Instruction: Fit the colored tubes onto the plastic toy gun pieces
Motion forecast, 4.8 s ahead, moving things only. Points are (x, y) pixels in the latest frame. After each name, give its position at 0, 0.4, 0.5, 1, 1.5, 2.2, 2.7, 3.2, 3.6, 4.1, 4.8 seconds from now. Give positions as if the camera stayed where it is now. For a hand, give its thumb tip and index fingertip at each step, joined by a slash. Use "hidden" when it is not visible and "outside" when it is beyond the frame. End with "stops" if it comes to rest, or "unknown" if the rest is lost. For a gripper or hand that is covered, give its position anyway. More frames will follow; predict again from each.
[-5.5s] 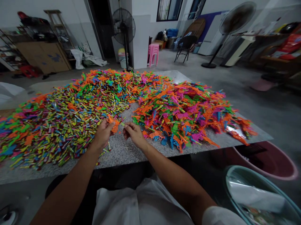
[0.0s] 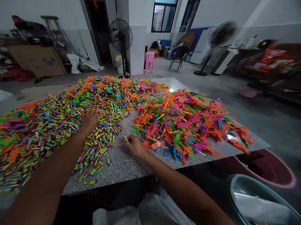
green toy gun piece: hidden hidden hidden (110, 139) (118, 147) (123, 156) hidden hidden hidden hidden hidden
yellow tube: (126, 139) (120, 149) (127, 150) (124, 134) (123, 140) (128, 151) hidden hidden hidden hidden hidden
orange toy gun piece: hidden hidden hidden (98, 122) (98, 122) (98, 122) (94, 122) (91, 122) (106, 135) (119, 135) (113, 133)
pink tube: hidden hidden hidden hidden hidden hidden hidden hidden (112, 133) (115, 134) (120, 136)
left hand: (98, 118)/(98, 116) (98, 120)/(99, 118) (98, 118)/(98, 116) (110, 138)/(109, 136) (118, 144)/(120, 142) (120, 145)/(118, 147) (100, 120)/(96, 120) (95, 122)/(92, 120) (106, 126)/(107, 127) (119, 137)/(118, 133) (115, 133)/(112, 131)
right hand: (127, 141)/(126, 142) (123, 154)/(121, 152) (127, 155)/(127, 154) (125, 135)/(125, 133) (124, 139)/(123, 139) (129, 150)/(130, 151) (133, 128)/(131, 127) (124, 130)/(122, 128) (112, 134)/(113, 135) (119, 132)/(119, 132) (121, 137)/(121, 136)

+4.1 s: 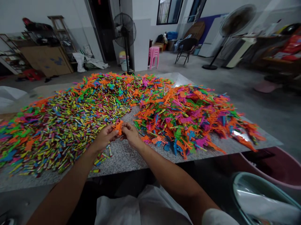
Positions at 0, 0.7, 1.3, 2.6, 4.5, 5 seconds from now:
left hand: (119, 130)/(119, 127) (116, 127)/(113, 125) (116, 127)/(113, 125) (100, 105)/(90, 96) unknown
right hand: (119, 125)/(120, 126) (122, 130)/(122, 130) (121, 131)/(121, 131) (122, 128)/(122, 124) (127, 130)/(125, 130) (125, 128)/(124, 129)

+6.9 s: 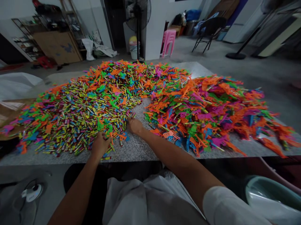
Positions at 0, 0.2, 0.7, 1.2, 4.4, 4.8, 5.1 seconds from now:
blue and orange toy gun pieces: (123, 137) (123, 137) (123, 137) (123, 137) (127, 138) (128, 132) (126, 133)
left hand: (111, 136)/(106, 134) (112, 136)/(105, 137) (112, 135)/(108, 130) (101, 133)/(100, 132) unknown
right hand: (129, 124)/(128, 120) (124, 128)/(126, 127) (126, 127)/(128, 128) (109, 162)/(109, 159) (128, 140)/(131, 136) (129, 136)/(133, 131) (129, 137)/(130, 132)

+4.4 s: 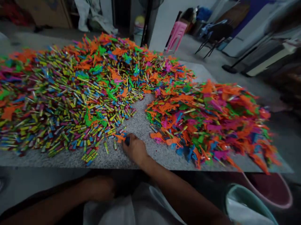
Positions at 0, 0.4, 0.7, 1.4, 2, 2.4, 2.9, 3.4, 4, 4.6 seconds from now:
blue and orange toy gun pieces: (123, 139) (130, 135) (130, 138) (122, 136) (132, 142) (131, 142) (132, 141) (130, 142) (160, 115) hidden
yellow tube: hidden hidden hidden hidden (138, 141) (140, 140) (140, 140) (138, 142) (164, 118) hidden
right hand: (124, 142)/(128, 137) (128, 139)/(133, 132) (129, 141)/(130, 134) (139, 146)/(137, 145) (137, 143)/(135, 141) (144, 142)/(142, 137) (143, 143)/(139, 138) (139, 145)/(137, 142) (168, 119)/(165, 119) (127, 130)/(124, 127)

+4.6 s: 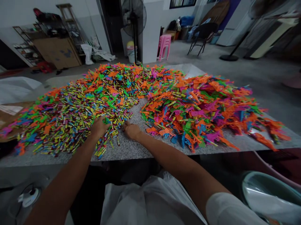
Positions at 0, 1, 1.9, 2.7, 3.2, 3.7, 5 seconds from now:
green toy gun piece: (106, 121) (113, 126) (119, 128) (121, 134) (207, 71) hidden hidden
pink tube: hidden (123, 124) (124, 125) (125, 132) hidden hidden hidden
green and orange toy gun pieces: (100, 124) (100, 124) (100, 124) (100, 124) (91, 124) (89, 124) (109, 128)
left hand: (110, 123)/(105, 120) (111, 120)/(111, 121) (118, 122)/(118, 123) (122, 127)/(121, 127) (95, 123)/(91, 123) (94, 123)/(90, 124) (114, 125)/(111, 125)
right hand: (127, 129)/(124, 127) (126, 125)/(125, 124) (129, 127)/(124, 124) (128, 139)/(123, 133) (153, 106)/(150, 104) (117, 141)/(119, 139) (124, 128)/(122, 124)

